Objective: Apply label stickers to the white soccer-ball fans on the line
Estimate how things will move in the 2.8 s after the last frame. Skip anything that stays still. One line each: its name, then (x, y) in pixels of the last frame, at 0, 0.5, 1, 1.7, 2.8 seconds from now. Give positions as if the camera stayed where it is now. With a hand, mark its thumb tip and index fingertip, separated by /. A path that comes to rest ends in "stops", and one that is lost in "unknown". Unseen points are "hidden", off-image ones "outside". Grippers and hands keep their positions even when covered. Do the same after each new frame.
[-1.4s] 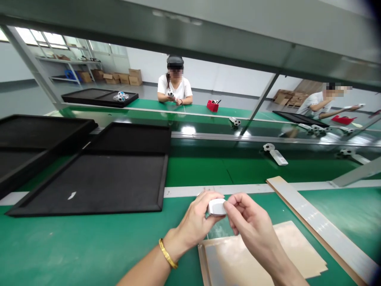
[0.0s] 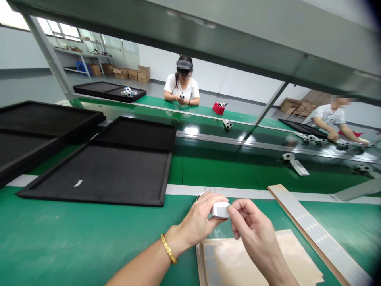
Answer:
white soccer-ball handheld fan: (218, 209) (218, 209) (217, 209) (213, 208) (269, 157)
left hand: (229, 219)/(230, 204) (230, 218)/(230, 205) (232, 218)/(232, 204) (226, 215)/(234, 204) (227, 258)/(225, 246)
right hand: (229, 206)/(232, 216) (230, 206)/(232, 216) (230, 209)/(231, 216) (231, 204)/(227, 201) (241, 285)/(234, 279)

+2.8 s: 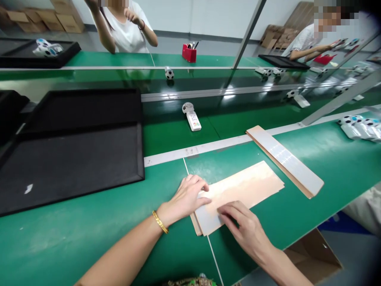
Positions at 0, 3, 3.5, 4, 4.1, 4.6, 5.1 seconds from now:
white soccer-ball handheld fan: hidden hidden hidden (176, 151) (184, 154) (195, 165) (193, 168)
small gray label sticker: hidden hidden hidden (211, 164) (217, 159) (198, 164) (194, 170)

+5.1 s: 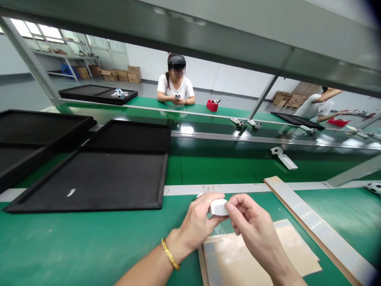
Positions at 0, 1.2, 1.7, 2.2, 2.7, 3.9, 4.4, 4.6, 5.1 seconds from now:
white soccer-ball handheld fan: (217, 207) (212, 210) (212, 211) (212, 211) (212, 211) (221, 210) (232, 154) (279, 157) (279, 157)
white soccer-ball handheld fan: hidden hidden hidden hidden hidden (197, 147) (197, 147) (202, 143) (197, 158)
left hand: (229, 217)/(225, 197) (230, 219)/(227, 201) (230, 218)/(226, 201) (230, 219)/(227, 202) (230, 219)/(227, 202) (231, 219)/(228, 201) (219, 165)/(227, 159) (214, 158)/(216, 150) (200, 156)/(203, 157)
right hand: (227, 201)/(230, 212) (227, 204)/(230, 214) (227, 204)/(230, 214) (227, 204)/(230, 214) (228, 204)/(231, 214) (228, 204)/(229, 202) unknown

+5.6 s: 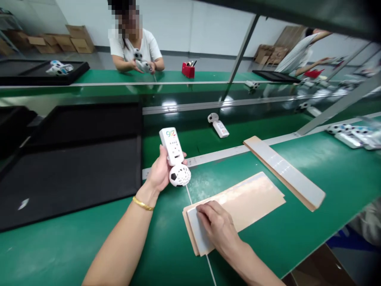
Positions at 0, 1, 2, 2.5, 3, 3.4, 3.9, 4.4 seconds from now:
white soccer-ball handheld fan: (174, 156) (178, 164) (198, 172) (200, 174) (201, 176) stops
small gray label sticker: hidden hidden (206, 195) (200, 178) stops
left hand: (162, 145)/(181, 151) (190, 169)/(175, 143) (201, 179)/(201, 165) (205, 184)/(202, 168) (206, 185)/(203, 168) stops
right hand: (201, 212)/(194, 211) (194, 207)/(192, 204) (214, 189)/(215, 197) (207, 168)/(211, 179) (206, 172)/(210, 180) stops

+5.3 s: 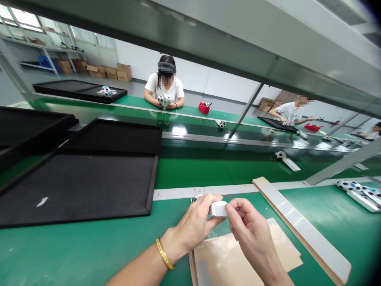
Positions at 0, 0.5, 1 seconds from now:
white soccer-ball handheld fan: (217, 209) (217, 208) (213, 181)
small gray label sticker: (220, 211) (220, 210) (215, 184)
left hand: (225, 220)/(223, 201) (224, 218)/(223, 201) (216, 186)/(218, 175)
right hand: (227, 205)/(228, 214) (226, 206)/(226, 211) (234, 197)/(225, 202)

